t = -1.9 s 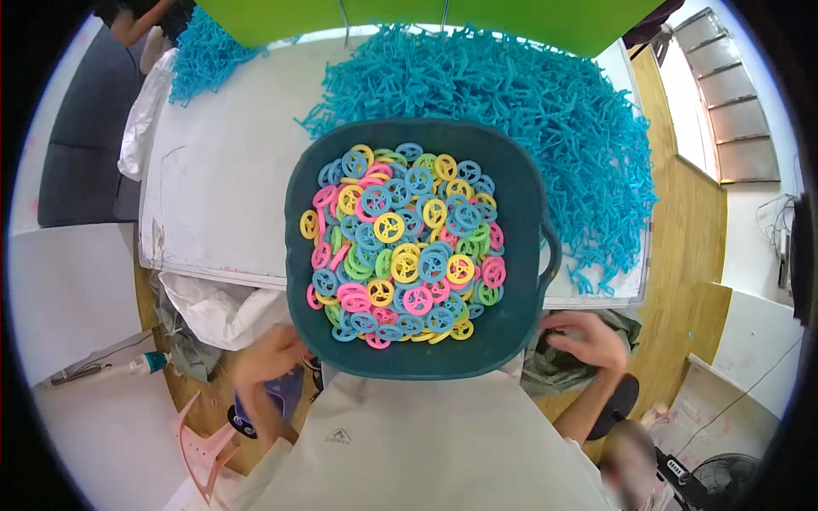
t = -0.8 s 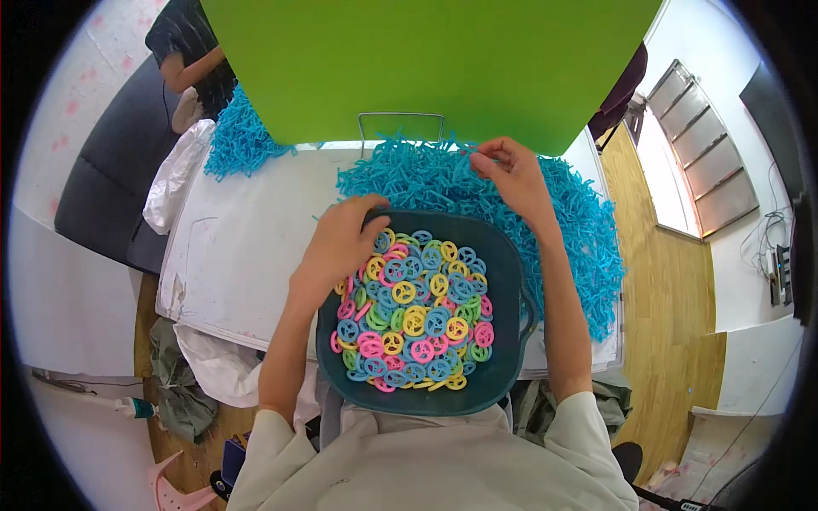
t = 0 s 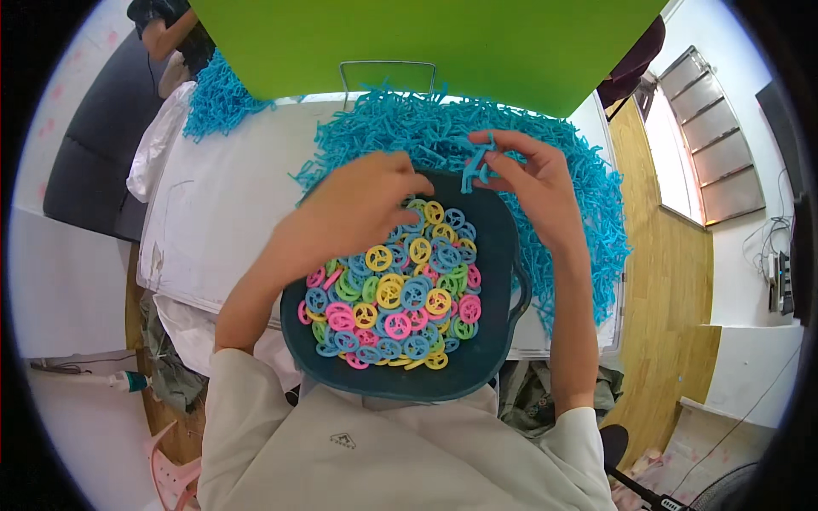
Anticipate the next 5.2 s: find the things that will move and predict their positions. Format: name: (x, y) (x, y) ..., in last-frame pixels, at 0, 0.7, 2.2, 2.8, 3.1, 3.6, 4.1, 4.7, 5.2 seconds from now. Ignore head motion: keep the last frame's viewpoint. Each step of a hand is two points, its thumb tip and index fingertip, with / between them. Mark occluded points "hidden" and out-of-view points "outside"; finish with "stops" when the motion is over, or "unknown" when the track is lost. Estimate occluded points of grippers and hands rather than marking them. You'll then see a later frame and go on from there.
teal plastic toy bike frame: (477, 164) (437, 129) (433, 268) (430, 268) (432, 262) (436, 254) (437, 248) (444, 249) (251, 227)
blue plastic wheel: hidden (390, 138) (382, 263) (388, 267) (391, 264) (401, 263) (400, 256) (401, 260) (229, 248)
left hand: (409, 218)/(424, 194) (396, 134)/(399, 131) (386, 261)/(386, 247) (384, 266)/(390, 251) (388, 269)/(400, 249) (383, 261)/(402, 237) (378, 255)/(399, 237) (389, 263)/(399, 246) (228, 252)/(232, 244)
right hand: (487, 154)/(473, 137) (457, 134)/(466, 118) (416, 281)/(421, 269) (416, 285)/(419, 272) (418, 275)/(420, 259) (429, 260)/(418, 254) (429, 250)/(414, 250) (427, 260)/(421, 252) (442, 244)/(439, 208)

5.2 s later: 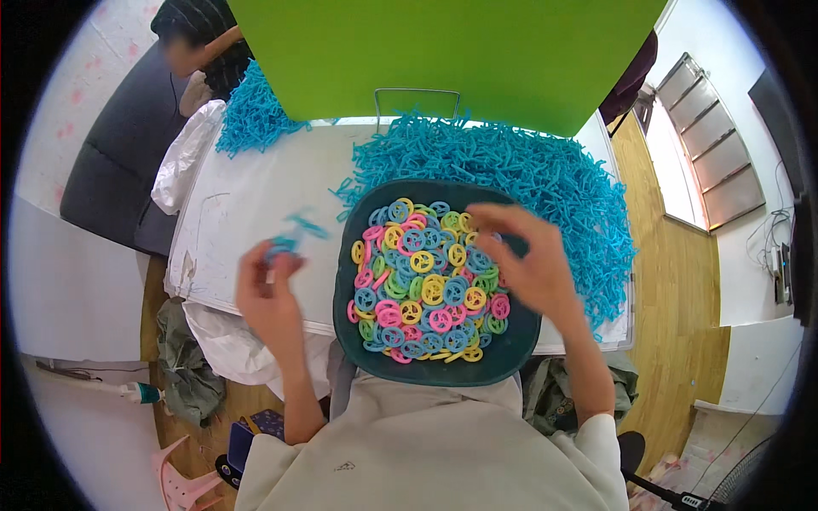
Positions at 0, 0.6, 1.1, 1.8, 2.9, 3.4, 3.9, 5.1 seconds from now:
teal plastic toy bike frame: (302, 229) (363, 226) (469, 228) (469, 248) (451, 254) (469, 251) (439, 254) (277, 275)
blue plastic wheel: (280, 248) (349, 235) hidden hidden (455, 287) (463, 272) hidden (286, 255)
blue plastic wheel: hidden hidden hidden (432, 261) (426, 252) (439, 244) (419, 257) (264, 271)
left hand: (279, 251)/(282, 245) (333, 233)/(339, 222) (403, 265)/(400, 249) (430, 264)/(430, 249) (418, 253)/(423, 236) (427, 245)/(435, 225) (406, 247)/(422, 232) (421, 252)/(427, 235)
right hand: (479, 242)/(476, 212) (377, 227)/(355, 211) (465, 238)/(456, 228) (457, 258)/(457, 248) (447, 265)/(446, 245) (458, 251)/(463, 244) (446, 268)/(442, 249) (495, 223)/(491, 208)

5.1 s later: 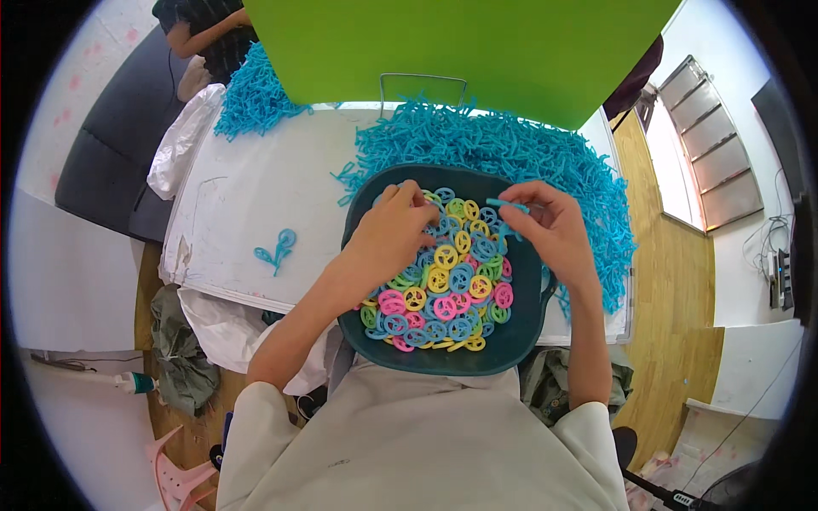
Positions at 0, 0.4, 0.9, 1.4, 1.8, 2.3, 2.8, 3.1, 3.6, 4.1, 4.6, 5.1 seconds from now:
teal plastic toy bike frame: (509, 208) (491, 231) (487, 245) (473, 242) (472, 249) (469, 244) (470, 227) (478, 223) (479, 224) (464, 229) (492, 212) (479, 237)
blue plastic wheel: hidden (419, 237) (444, 240) (442, 239) (439, 237) (437, 235) (444, 223) (451, 222) (452, 222) (441, 218) (464, 218) hidden
left hand: (426, 240)/(433, 223) (415, 234)/(425, 218) (447, 236)/(447, 232) (442, 234)/(441, 234) (440, 231)/(439, 234) (439, 227)/(438, 231) (442, 217)/(446, 209) (443, 215)/(453, 203) (445, 216)/(452, 206) (434, 204)/(445, 196) (439, 243)/(437, 230) (440, 222)/(437, 217)
right hand: (504, 213)/(500, 198) (486, 240)/(483, 223) (479, 254)/(472, 239) (468, 249)/(469, 232) (462, 255)/(468, 241) (459, 252)/(462, 240) (466, 235)/(467, 218) (472, 228)/(473, 214) (467, 225)/(474, 222) (475, 240)/(472, 222) (489, 224)/(486, 210) (475, 246)/(473, 232)

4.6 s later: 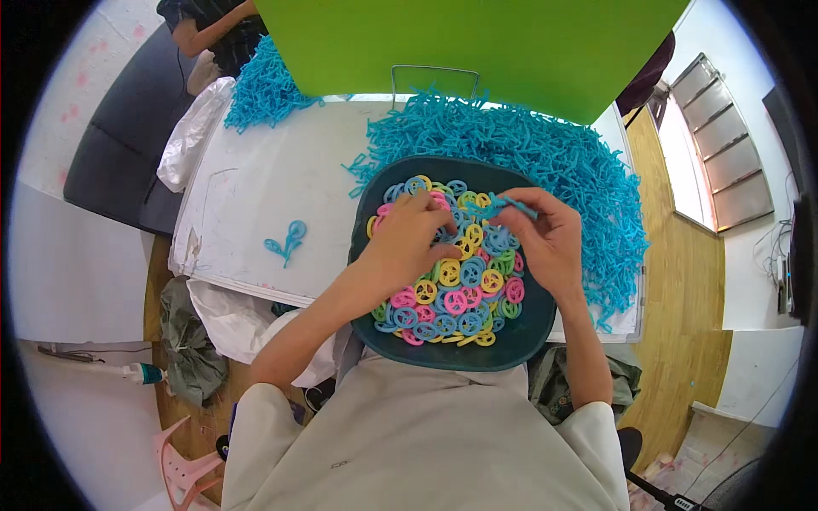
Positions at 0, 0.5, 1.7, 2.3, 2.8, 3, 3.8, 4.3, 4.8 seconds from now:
teal plastic toy bike frame: (504, 204) (493, 230) (496, 215) (489, 209) (490, 203) (491, 199) (376, 192) (284, 213) (284, 213)
blue plastic wheel: (476, 211) hidden (487, 249) (477, 244) (478, 237) (461, 229) (393, 198) (337, 211) (293, 223)
blue plastic wheel: hidden (452, 219) (463, 212) (452, 206) (454, 198) (456, 195) (343, 203) (270, 225) (270, 225)
left hand: (450, 236)/(449, 222) (451, 215)/(448, 210) (429, 205)/(461, 188) (425, 208)/(452, 183) (437, 192)/(452, 181) (435, 191)/(443, 182) (348, 212)/(346, 187) (270, 226)/(256, 209) (363, 187)/(368, 169)
right hand: (501, 217)/(497, 203) (487, 239)/(484, 225) (482, 214)/(468, 212) (467, 210)/(454, 215) (473, 196)/(456, 207) (470, 198)/(460, 205) (496, 204)/(488, 179) (485, 147)/(478, 125) (480, 127)/(482, 120)

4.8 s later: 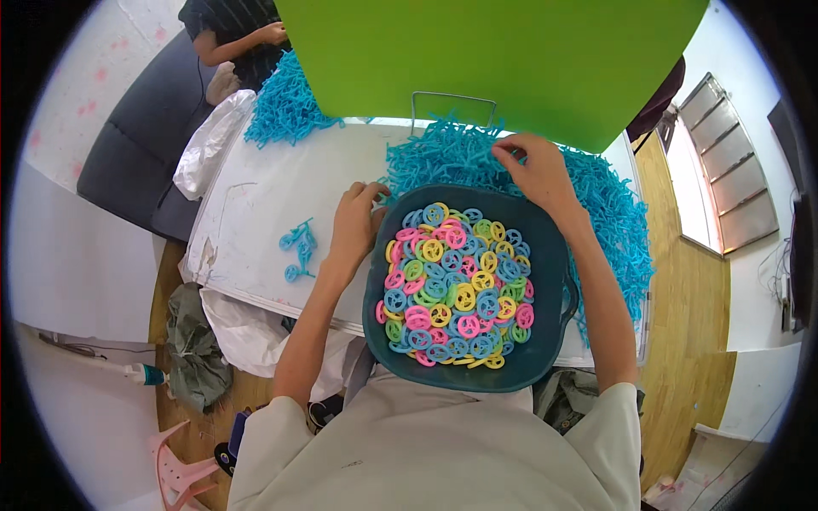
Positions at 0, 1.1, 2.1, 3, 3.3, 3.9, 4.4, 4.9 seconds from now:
teal plastic toy bike frame: (498, 152) (520, 192) (525, 240) (509, 249) stops
left hand: (381, 210)/(387, 193) (495, 187)/(501, 166) (488, 231)/(477, 224) (481, 240)/(472, 232) (483, 239)/(471, 231) (478, 234)/(485, 221) (480, 234)/(488, 226) (478, 231)/(481, 225)
right hand: (497, 157)/(499, 150) (537, 193)/(534, 180) (513, 246)/(518, 234) (494, 257)/(496, 241) (494, 256)/(494, 244) (501, 246)/(502, 237) (499, 244)/(501, 241) (501, 243)/(507, 235)

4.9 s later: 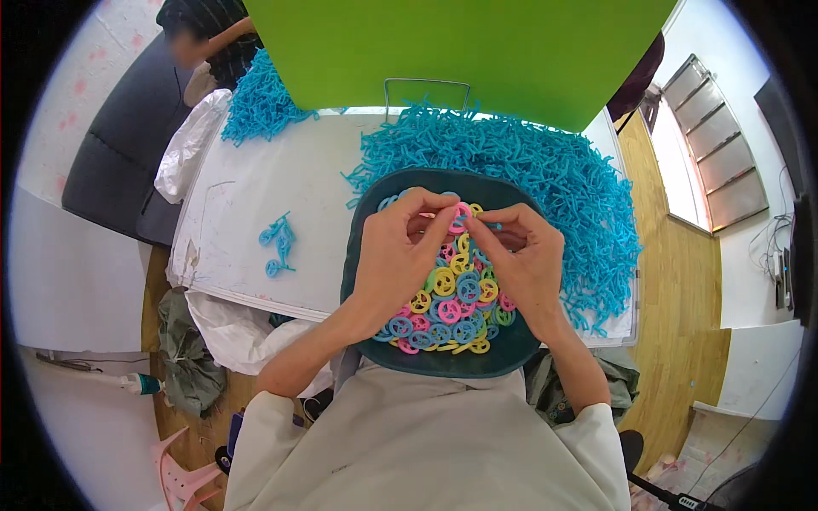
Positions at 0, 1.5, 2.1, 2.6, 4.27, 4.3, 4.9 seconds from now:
teal plastic toy bike frame: (487, 226) (480, 223) (485, 205) (493, 199) (279, 224) stops
pink plastic wheel: (459, 217) hidden (483, 237) (484, 231) (293, 227) stops
pink plastic wheel: hidden (436, 212) (459, 206) (460, 203) (267, 238) stops
teal plastic toy bike frame: hidden hidden hidden hidden (347, 175) (348, 175) (452, 212)
left hand: (450, 212)/(454, 205) (439, 205)/(440, 210) (441, 209)/(464, 183) (452, 203)/(464, 182) (346, 179)/(338, 164) (347, 179)/(339, 164) (435, 211)/(456, 201)
right hand: (476, 223)/(482, 214) (470, 232)/(473, 219) (479, 206)/(467, 214) (481, 201)/(472, 211) (483, 211)/(474, 204) (484, 212)/(474, 206) (464, 206)/(445, 193)

